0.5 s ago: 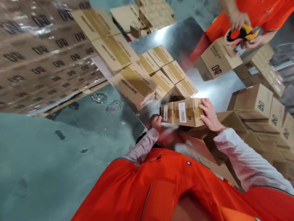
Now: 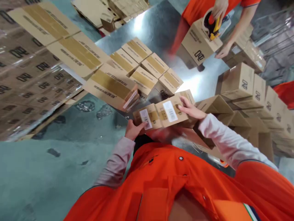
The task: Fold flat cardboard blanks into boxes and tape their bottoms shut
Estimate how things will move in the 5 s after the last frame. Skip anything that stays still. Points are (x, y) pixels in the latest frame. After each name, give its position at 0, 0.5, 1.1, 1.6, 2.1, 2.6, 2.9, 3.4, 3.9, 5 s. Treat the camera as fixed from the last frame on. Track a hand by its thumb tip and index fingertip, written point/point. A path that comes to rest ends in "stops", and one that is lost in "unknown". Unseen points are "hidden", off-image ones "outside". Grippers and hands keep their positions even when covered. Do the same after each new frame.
open cardboard carton: (211, 117) (211, 117) (211, 117) (196, 114) (215, 95) (199, 36) stops
small taped box with barcode: (148, 118) (162, 131) (233, 124) (204, 128) (218, 94) (219, 85) hidden hidden hidden hidden
small taped box with barcode: (175, 109) (177, 98) (233, 100) (203, 113) (223, 84) (226, 77) (226, 77) hidden hidden hidden
small taped box with barcode: (155, 65) (155, 65) (155, 65) (155, 65) (155, 65) (171, 85) (172, 96) (179, 99) (190, 79) outside
small taped box with barcode: (170, 81) (170, 81) (170, 81) (170, 81) (170, 81) (178, 99) (187, 102) (187, 101) (198, 103) (230, 162)
left hand: (149, 122)/(141, 121) (149, 126)/(152, 124) (233, 125)/(224, 128) (198, 132)/(189, 137) (217, 100)/(213, 98) (179, 80)/(177, 66) (176, 104)/(181, 92) (177, 111)/(176, 92) (191, 87)/(182, 73) outside/(290, 122)
right hand: (178, 105)/(176, 96) (202, 95)/(197, 76) (243, 93)/(232, 91) (215, 104)/(216, 96) (228, 104)/(224, 104) (178, 114)/(176, 98) (188, 114)/(189, 101) (187, 112)/(190, 100) (211, 111)/(219, 99) (263, 177)/(245, 167)

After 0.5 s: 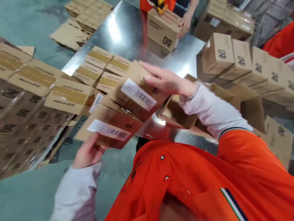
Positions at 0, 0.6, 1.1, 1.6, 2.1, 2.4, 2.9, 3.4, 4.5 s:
open cardboard carton: (178, 107) (178, 107) (180, 101) (194, 77) (159, 24) stops
small taped box with barcode: (109, 125) (195, 99) (181, 112) (190, 75) (188, 65) hidden hidden hidden hidden
small taped box with barcode: (139, 91) (202, 75) (184, 97) (194, 63) (191, 54) (191, 54) hidden hidden hidden
small taped box with barcode: (119, 66) (119, 66) (119, 66) (119, 66) (144, 80) (147, 90) (151, 91) (150, 69) (278, 101)
small taped box with barcode: (149, 82) (149, 82) (149, 82) (149, 82) (160, 92) (170, 93) (170, 91) (175, 89) (214, 139)
left hand: (106, 124)/(116, 121) (190, 100)/(191, 106) (174, 118)/(167, 125) (190, 80)/(189, 80) (148, 73)/(143, 60) (154, 97)/(157, 84) (152, 104)/(149, 85) (147, 76)/(139, 66) (279, 95)/(255, 78)
right hand: (144, 79)/(137, 63) (206, 64)/(197, 66) (192, 85)/(191, 77) (205, 81)/(204, 83) (160, 106)/(154, 91) (171, 103)/(169, 90) (169, 102)/(170, 89) (177, 93)/(188, 79) (241, 144)/(230, 140)

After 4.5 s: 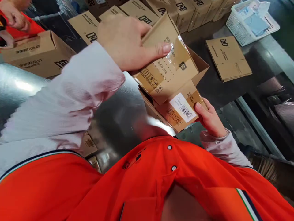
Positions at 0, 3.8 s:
left hand: (170, 43)/(148, 38) (64, 165)/(57, 172)
right hand: (194, 102)/(190, 99) (115, 131)/(122, 125)

